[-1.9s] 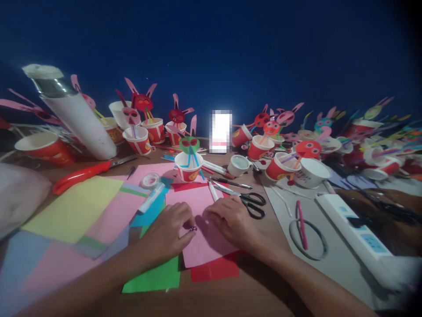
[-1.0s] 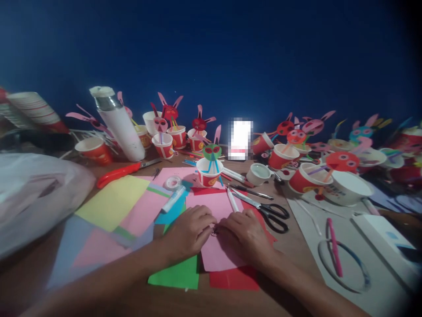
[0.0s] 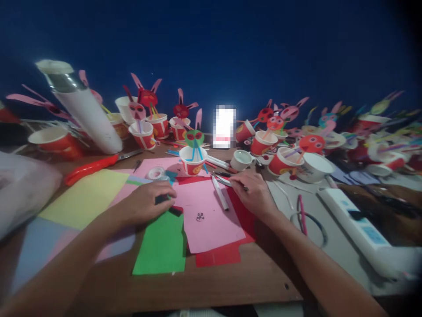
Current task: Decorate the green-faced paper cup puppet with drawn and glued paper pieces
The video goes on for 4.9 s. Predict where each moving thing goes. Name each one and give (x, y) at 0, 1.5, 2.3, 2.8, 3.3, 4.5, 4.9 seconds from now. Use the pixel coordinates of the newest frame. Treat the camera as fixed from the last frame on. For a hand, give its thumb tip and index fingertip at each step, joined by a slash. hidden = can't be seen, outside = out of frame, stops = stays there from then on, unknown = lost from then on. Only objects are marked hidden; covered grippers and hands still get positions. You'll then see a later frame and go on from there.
green-faced paper cup puppet: (193, 158) (193, 158) (193, 158) (193, 158) (193, 158) (202, 158) (202, 158)
right hand: (234, 183)/(229, 182) (242, 176)/(238, 177) (237, 178)/(234, 181) (235, 179)/(233, 181) (227, 176)/(226, 165) (205, 168)/(213, 142) (206, 170)/(210, 143)

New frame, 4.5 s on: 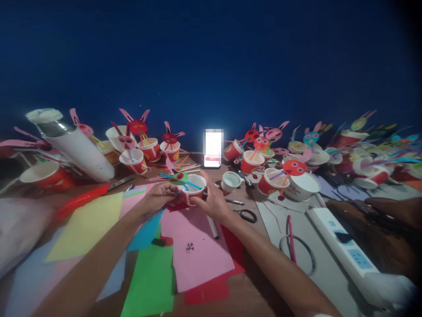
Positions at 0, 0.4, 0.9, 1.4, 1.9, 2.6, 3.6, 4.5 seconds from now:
left hand: (181, 195)/(181, 193) (182, 193)/(179, 195) (178, 195)/(178, 198) (179, 190)/(181, 186) (180, 191)/(179, 187) (184, 191)/(185, 179) (191, 186)/(189, 183) (190, 187)/(189, 187)
right hand: (193, 198)/(199, 172) (194, 199)/(196, 173) (191, 198)/(195, 180) (192, 195)/(197, 182) (192, 195)/(196, 184) (191, 195)/(196, 186) (187, 197)/(193, 182) (187, 196)/(194, 178)

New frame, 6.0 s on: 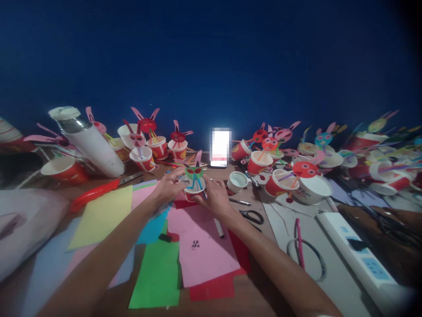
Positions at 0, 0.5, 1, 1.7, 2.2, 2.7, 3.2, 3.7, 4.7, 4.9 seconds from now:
left hand: (189, 182)/(195, 175) (176, 191)/(183, 185) (177, 193)/(181, 189) (177, 187)/(182, 181) (185, 180)/(187, 175) (193, 175)/(194, 173) (198, 178)/(199, 176) (194, 181)/(192, 184) (195, 184)/(194, 185) (195, 184)/(195, 184)
right hand: (194, 194)/(199, 174) (195, 193)/(199, 173) (195, 193)/(199, 173) (199, 192)/(200, 174) (198, 194)/(198, 174) (197, 193)/(198, 173) (196, 196)/(202, 173) (201, 195)/(202, 194) (206, 194)/(199, 195) (206, 196)/(202, 197)

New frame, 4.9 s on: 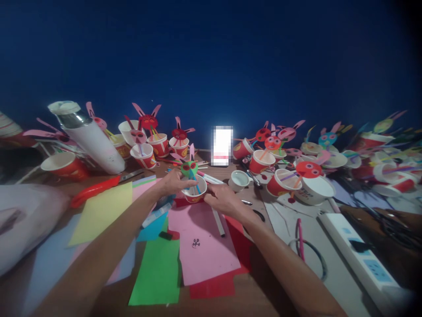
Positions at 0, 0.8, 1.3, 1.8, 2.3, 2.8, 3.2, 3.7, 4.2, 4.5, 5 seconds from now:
left hand: (197, 182)/(197, 182) (180, 181)/(184, 180) (178, 193)/(184, 191) (176, 194)/(187, 189) (176, 192)/(186, 186) (178, 187)/(186, 182) (178, 188)/(184, 183) (180, 187)/(184, 177) (180, 186)/(184, 177) (175, 187)/(181, 181) (184, 230)/(186, 238)
right hand: (207, 194)/(203, 195) (208, 193)/(205, 196) (209, 192)/(208, 196) (210, 191)/(208, 194) (213, 192)/(211, 196) (209, 192)/(208, 194) (207, 193)/(208, 195) (206, 193)/(209, 196) (205, 195)/(209, 196) (211, 193)/(216, 194) (212, 221)/(211, 226)

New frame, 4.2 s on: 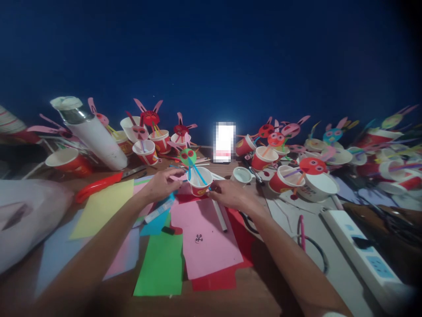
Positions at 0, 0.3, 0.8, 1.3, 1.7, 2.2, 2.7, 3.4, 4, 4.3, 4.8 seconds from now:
small pink paper piece with drawn nose: (198, 239) (198, 239) (198, 239) (198, 238) (198, 236) (199, 234) (197, 232) (191, 223) (199, 221) (194, 221) (189, 219)
white marker pen: (220, 216) (220, 216) (220, 216) (220, 216) (220, 216) (220, 216) (220, 216) (220, 216) (208, 221) (204, 229) (208, 231)
left hand: (182, 182)/(186, 173) (177, 183)/(183, 176) (186, 225)/(189, 233) (184, 222)/(186, 230) (186, 222)/(187, 230) (200, 235)/(201, 246) (199, 232)/(197, 238) (189, 216)/(189, 224) (200, 218)/(201, 223) (194, 217)/(195, 221) (190, 215)/(190, 218)
right hand: (207, 191)/(211, 192) (213, 188)/(218, 190) (214, 216)/(212, 221) (200, 236)/(199, 233) (201, 233)/(201, 234) (210, 234)/(204, 236) (209, 238)/(204, 236) (225, 209)/(224, 210) (217, 228)/(214, 224) (210, 231)/(212, 230) (220, 215)/(219, 218)

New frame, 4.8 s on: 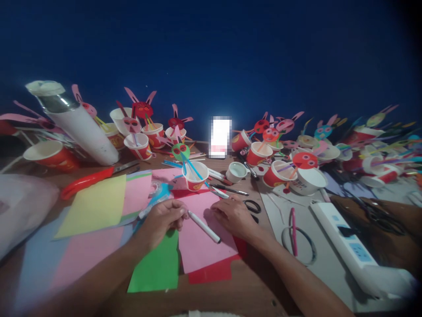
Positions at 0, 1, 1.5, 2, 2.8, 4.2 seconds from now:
small pink paper piece with drawn nose: (185, 214) (141, 180) (142, 185) (165, 196) hidden hidden
white and blue glue tube: (151, 208) (151, 208) (152, 207) (196, 201) (189, 201) (202, 266)
left hand: (186, 210)/(186, 213) (135, 181)/(134, 179) (143, 183)/(140, 182) (164, 195)/(165, 194) (190, 207)/(188, 205) (202, 257)/(202, 257)
right hand: (216, 210)/(215, 213) (196, 217)/(197, 219) (162, 207)/(163, 205) (204, 213)/(202, 205) (206, 209)/(204, 218) (205, 233)/(199, 234)

